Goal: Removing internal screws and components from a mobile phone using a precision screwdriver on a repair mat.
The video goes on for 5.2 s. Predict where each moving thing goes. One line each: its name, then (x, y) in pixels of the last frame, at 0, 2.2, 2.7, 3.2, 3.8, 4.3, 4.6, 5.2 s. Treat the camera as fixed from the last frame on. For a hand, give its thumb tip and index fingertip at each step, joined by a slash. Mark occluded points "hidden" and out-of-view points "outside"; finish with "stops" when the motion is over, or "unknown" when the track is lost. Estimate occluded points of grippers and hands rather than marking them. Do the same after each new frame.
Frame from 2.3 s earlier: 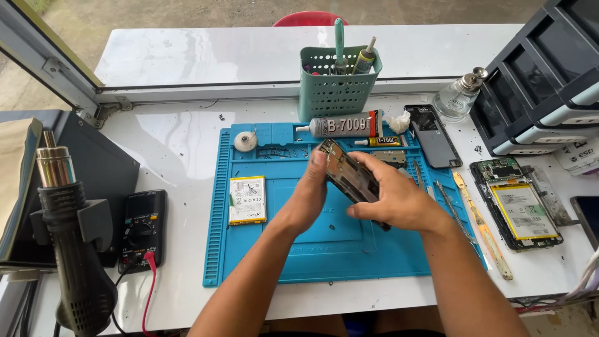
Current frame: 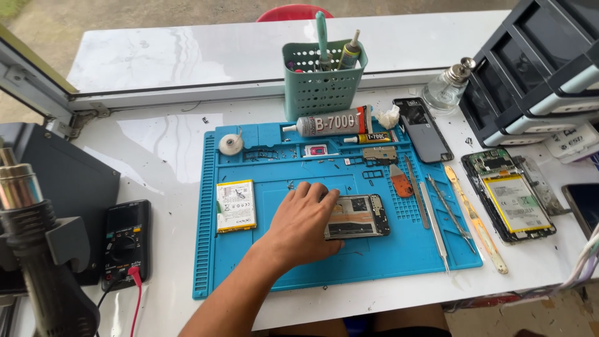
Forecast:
left hand: (333, 246)/(336, 195) (349, 247)/(339, 194) (348, 247)/(341, 193) (348, 249)/(340, 194) (348, 245)/(343, 190) (347, 249)/(346, 190) stops

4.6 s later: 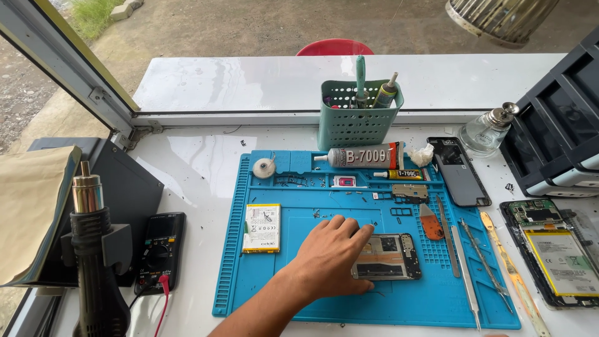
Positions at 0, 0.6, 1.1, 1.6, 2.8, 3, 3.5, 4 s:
disassembled phone frame without battery: (377, 256) (373, 260) (374, 258) (366, 250) (372, 254) stops
left hand: (372, 290)/(372, 229) (371, 291)/(372, 232) (369, 288)/(370, 227) (362, 280)/(359, 221) (366, 284)/(367, 226) stops
right hand: outside/(386, 318) (423, 296)/(416, 282) (425, 296)/(419, 283) (438, 294)/(433, 280) (427, 295)/(422, 282) stops

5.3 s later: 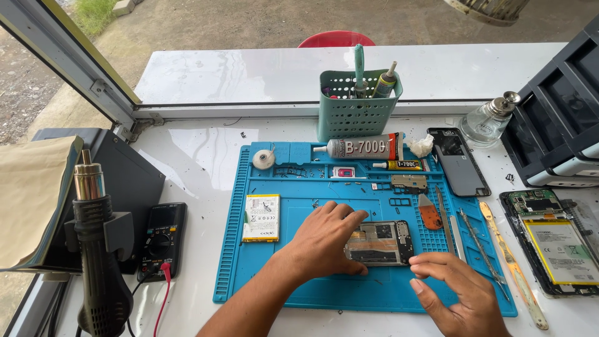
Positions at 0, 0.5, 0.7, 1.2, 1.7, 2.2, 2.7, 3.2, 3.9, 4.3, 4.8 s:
left hand: (365, 274)/(366, 214) (366, 276)/(355, 222) (366, 275)/(354, 222) (368, 276)/(353, 222) (368, 274)/(359, 219) (369, 271)/(365, 216) (368, 273)/(366, 217) (366, 276)/(365, 218) (367, 274)/(366, 222) stops
right hand: (416, 283)/(411, 269) (408, 285)/(405, 274) (407, 286)/(403, 273) (409, 287)/(403, 274) (408, 287)/(403, 274) (408, 287)/(402, 272) (404, 289)/(398, 274) (419, 283)/(413, 265) (524, 230)/(530, 217) outside (481, 235)/(475, 231)

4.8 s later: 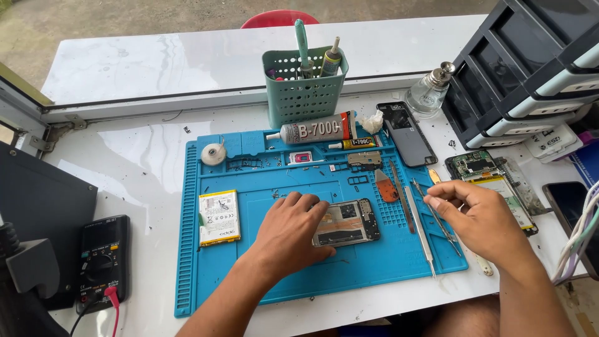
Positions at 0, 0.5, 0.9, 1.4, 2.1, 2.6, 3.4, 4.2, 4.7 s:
black phone back cover: (406, 134) (406, 134) (406, 134) (406, 134) (406, 134) (419, 119) (408, 133) stops
right hand: (434, 200)/(428, 197) (485, 180)/(480, 176) (495, 195)/(492, 192) (460, 185)/(452, 174) (400, 182)/(410, 179) (412, 178)/(430, 151) (497, 167)/(496, 154) (493, 232)/(539, 204) (486, 234)/(530, 207)

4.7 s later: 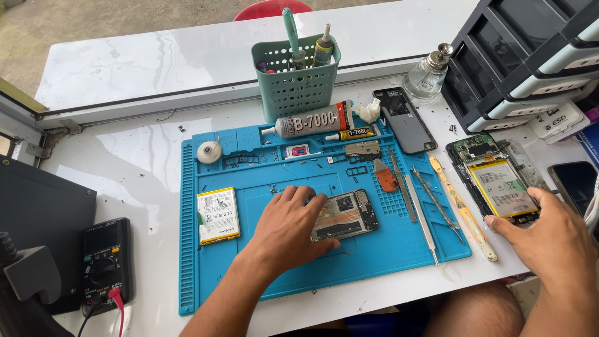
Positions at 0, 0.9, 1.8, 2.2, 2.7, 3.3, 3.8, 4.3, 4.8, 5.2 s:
left hand: (338, 246)/(326, 200) (336, 227)/(324, 200) (316, 199)/(311, 202) (320, 204)/(309, 209) (321, 206)/(314, 209) (325, 209)/(317, 210) (323, 208)/(315, 210) (322, 208)/(315, 208) (332, 211)/(326, 215) (298, 186)/(306, 172)
right hand: (489, 219)/(534, 189) (490, 219)/(530, 190) (488, 221)/(534, 195) (487, 227)/(538, 201) (475, 249)/(494, 228) (477, 251)/(470, 231) (489, 247)/(481, 233) (484, 249)/(476, 233) (463, 251)/(471, 232) (425, 254)/(435, 232)

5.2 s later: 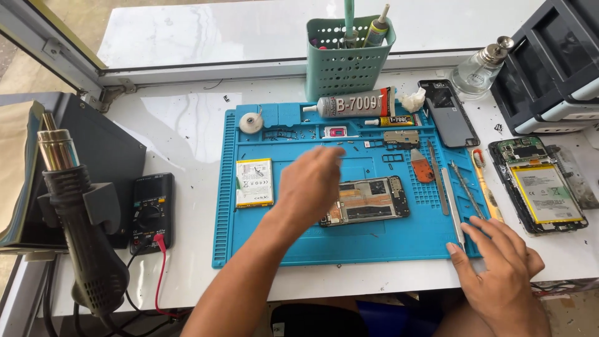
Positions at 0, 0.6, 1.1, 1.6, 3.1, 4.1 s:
silver-handled precision knife: hidden hidden hidden hidden (351, 17) (385, 32)
left hand: (336, 162)/(344, 150) (309, 139)/(314, 126) (319, 144)/(320, 132) (373, 197)/(365, 201) (380, 197)/(364, 203) (379, 198)/(364, 200)
right hand: (452, 247)/(465, 227) (467, 241)/(469, 229) (467, 240)/(469, 228) (360, 80)/(342, 39) outside (406, 13)/(415, 15)

